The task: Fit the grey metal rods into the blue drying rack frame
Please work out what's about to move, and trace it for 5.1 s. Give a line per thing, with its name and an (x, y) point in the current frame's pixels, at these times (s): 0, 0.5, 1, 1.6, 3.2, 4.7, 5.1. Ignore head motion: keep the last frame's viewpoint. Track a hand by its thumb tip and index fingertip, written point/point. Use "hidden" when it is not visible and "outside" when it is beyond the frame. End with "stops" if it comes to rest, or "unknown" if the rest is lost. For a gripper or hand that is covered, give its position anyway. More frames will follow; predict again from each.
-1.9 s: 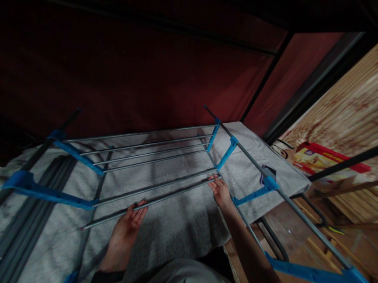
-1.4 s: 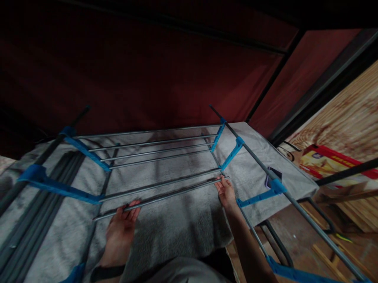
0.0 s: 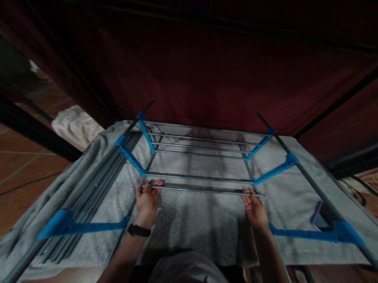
grey metal rod: (200, 189) (200, 190) (202, 190) (201, 190) (197, 183) (187, 182) (171, 165)
left hand: (149, 183)/(145, 181) (151, 181)/(148, 184) (154, 180)/(152, 186) (155, 180)/(154, 185) unknown
right hand: (252, 192)/(252, 193) (253, 193)/(254, 194) (247, 193)/(248, 192) (246, 193)/(246, 193) (263, 186)/(259, 185) unknown

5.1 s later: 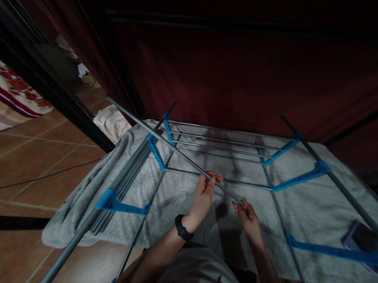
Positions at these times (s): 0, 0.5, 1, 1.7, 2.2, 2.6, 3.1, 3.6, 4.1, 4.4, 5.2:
grey metal rod: (190, 163) (211, 145) (216, 168) (212, 182) (213, 184) (214, 184) (213, 183) (214, 182) (213, 184) (210, 186) (225, 191)
left hand: (215, 178)/(216, 176) (208, 175)/(208, 170) (198, 181)/(197, 179) (191, 184)/(189, 182) (193, 187)/(190, 185) (193, 187)/(192, 186) (191, 186)/(190, 184) (191, 185)/(190, 183) (193, 187)/(194, 185) (198, 188)/(201, 186) (201, 192)/(208, 187)
right hand: (237, 207)/(240, 204) (218, 214)/(216, 208) (235, 195)/(234, 192) (271, 178)/(273, 178) (274, 181)/(277, 184) (274, 182)/(277, 184) (280, 181)/(282, 182) (281, 182)/(285, 187) (278, 184)/(283, 186) (270, 187)/(274, 190) (261, 198)/(263, 195)

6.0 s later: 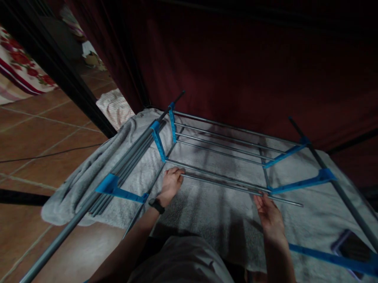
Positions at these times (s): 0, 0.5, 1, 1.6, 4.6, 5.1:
grey metal rod: (229, 186) (227, 184) (215, 178) (207, 171) (217, 176) (218, 172)
left hand: (181, 177)/(185, 175) (177, 169)/(176, 167) (161, 163)/(162, 162) (165, 164)/(167, 162) unknown
right hand: (264, 196)/(267, 201) (263, 194)/(266, 199) (269, 190)/(269, 190) (268, 180)/(269, 180) (279, 179)/(279, 182) (284, 175)/(284, 176)

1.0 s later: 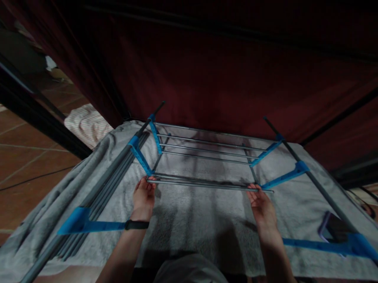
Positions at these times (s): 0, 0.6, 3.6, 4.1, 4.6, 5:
grey metal rod: (206, 186) (197, 180) (208, 183) (209, 179) (206, 185) (208, 188)
right hand: (258, 189)/(258, 188) (255, 179)/(256, 179) (265, 177)/(265, 180) (268, 172)/(269, 173) (256, 186)/(257, 188) (259, 195)/(260, 194)

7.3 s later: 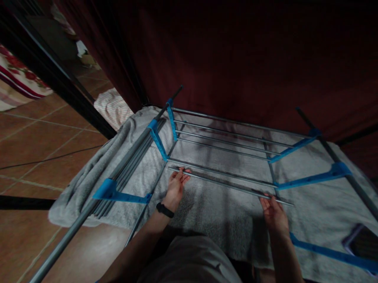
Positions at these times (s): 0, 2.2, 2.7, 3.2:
grey metal rod: (223, 184) (218, 181) (219, 180) (215, 180)

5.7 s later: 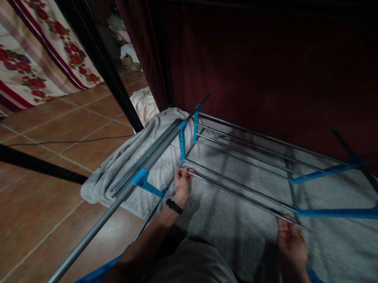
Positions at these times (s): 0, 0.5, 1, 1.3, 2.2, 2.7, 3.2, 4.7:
grey metal rod: (230, 192) (233, 194) (231, 192) (233, 193) (226, 188) (230, 188) (229, 187) (224, 151)

